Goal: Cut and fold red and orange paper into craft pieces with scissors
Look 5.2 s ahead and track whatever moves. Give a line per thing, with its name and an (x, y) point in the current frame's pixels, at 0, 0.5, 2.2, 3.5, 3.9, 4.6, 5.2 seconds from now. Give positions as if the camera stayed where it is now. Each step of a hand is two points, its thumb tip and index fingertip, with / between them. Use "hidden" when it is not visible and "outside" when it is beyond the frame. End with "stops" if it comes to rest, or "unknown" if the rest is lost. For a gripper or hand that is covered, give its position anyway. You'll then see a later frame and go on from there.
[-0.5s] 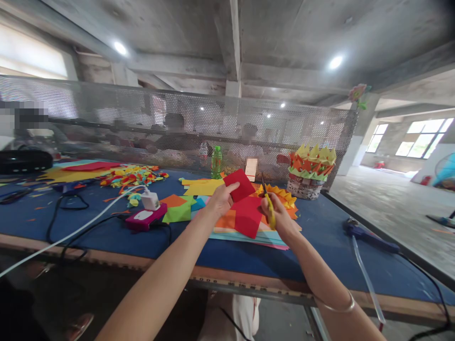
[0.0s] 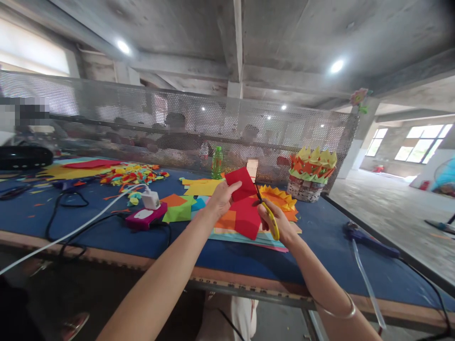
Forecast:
small red paper piece: (241, 184) (240, 184) (240, 185) (247, 191) (247, 190) (248, 191) (251, 196)
left hand: (246, 182)/(246, 179) (246, 181)/(247, 179) (246, 182)/(246, 177) (254, 189)/(253, 184) (254, 189)/(253, 184) (254, 190)/(253, 186) (259, 195)/(258, 193)

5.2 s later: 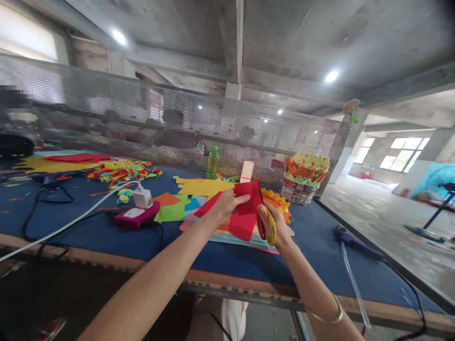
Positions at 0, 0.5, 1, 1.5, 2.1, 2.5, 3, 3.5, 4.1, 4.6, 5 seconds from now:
scissors with yellow and red handles: (267, 216) (267, 216) (268, 217) (269, 217) (269, 217) (277, 215) (294, 243) (298, 243) (306, 245) stops
left hand: (255, 197)/(254, 195) (255, 198)/(254, 195) (256, 199)/(255, 198) (258, 201)/(256, 199) (258, 202)/(256, 198) (253, 196)/(252, 192) (249, 194)/(248, 190) stops

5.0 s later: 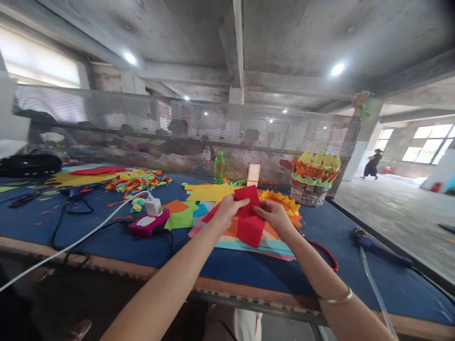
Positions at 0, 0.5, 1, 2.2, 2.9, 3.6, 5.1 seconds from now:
scissors with yellow and red handles: (317, 249) (317, 249) (317, 249) (317, 249) (317, 249) (317, 249) (260, 220)
small red paper piece: (247, 202) (253, 202) (253, 202) (253, 201) (246, 206) stops
right hand: (252, 205)/(254, 208) (256, 206)/(258, 210) (257, 205)/(258, 210) (257, 205)/(257, 209) (251, 214)/(254, 218) (272, 212)/(271, 219) (249, 217)/(255, 217)

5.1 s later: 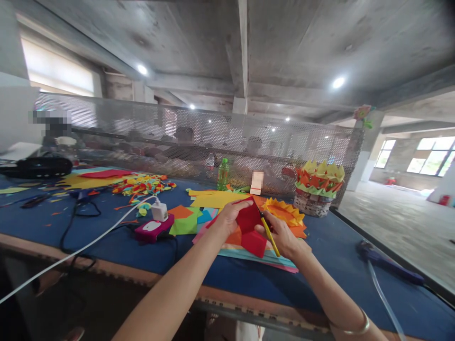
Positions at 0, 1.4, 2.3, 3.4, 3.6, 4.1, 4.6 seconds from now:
scissors with yellow and red handles: (267, 229) (268, 229) (308, 245) (333, 267) stops
small red paper piece: (248, 214) (249, 215) (251, 217) (265, 205) (276, 199) (275, 202) (273, 204)
large red paper sheet: (252, 240) (252, 240) (252, 240) (252, 240) (252, 240) (252, 240) (254, 226)
left hand: (253, 203)/(252, 202) (256, 204)/(255, 203) (256, 205)/(254, 204) (246, 202)/(245, 205) (253, 223)/(252, 220) (242, 218)/(239, 212) (228, 204)/(224, 202)
right hand: (255, 226)/(260, 226) (256, 225)/(266, 231) (306, 243)/(309, 247) (274, 212)/(273, 216) (283, 208)/(281, 211) (281, 209)/(280, 212) (280, 209)/(278, 213)

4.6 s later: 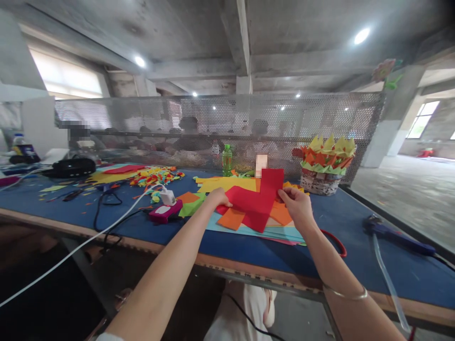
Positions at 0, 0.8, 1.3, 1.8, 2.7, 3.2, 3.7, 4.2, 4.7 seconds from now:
small red paper piece: (272, 184) (276, 181) (280, 183) (290, 181) (286, 179) (298, 176) (275, 180) (272, 187) (259, 197)
large red paper sheet: (247, 205) (242, 172) (243, 192) (242, 189) (265, 203) (267, 195) (264, 215) (259, 214) (257, 224)
left hand: (230, 187)/(227, 186) (221, 170)/(219, 169) (224, 181)/(223, 182) (224, 184)/(222, 185) (247, 185)/(246, 191) unknown
right hand: (278, 189)/(277, 192) (281, 188)/(281, 191) (281, 189)/(280, 194) (289, 187)/(288, 191) (285, 190)/(288, 194) (294, 187)/(297, 189) (275, 193)/(279, 194) (274, 197)/(280, 201) (266, 203)/(268, 206)

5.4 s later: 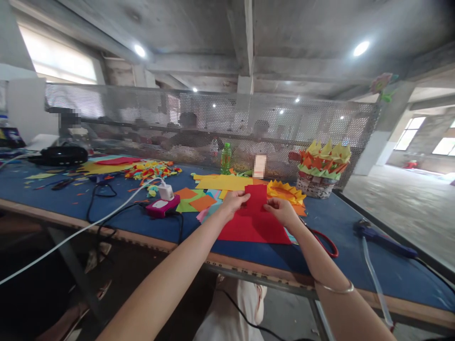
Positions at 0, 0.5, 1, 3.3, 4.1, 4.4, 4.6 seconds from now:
small red paper piece: (255, 198) (256, 198) (256, 197) (242, 197) stops
left hand: (252, 194)/(252, 195) (251, 193)/(249, 198) (249, 192)/(249, 196) (238, 191)/(237, 191) unknown
right hand: (264, 206)/(265, 209) (264, 206)/(264, 208) (264, 205)/(264, 208) (267, 218)/(272, 213) (264, 211)/(273, 201) (263, 212)/(270, 199) (267, 202)/(269, 201)

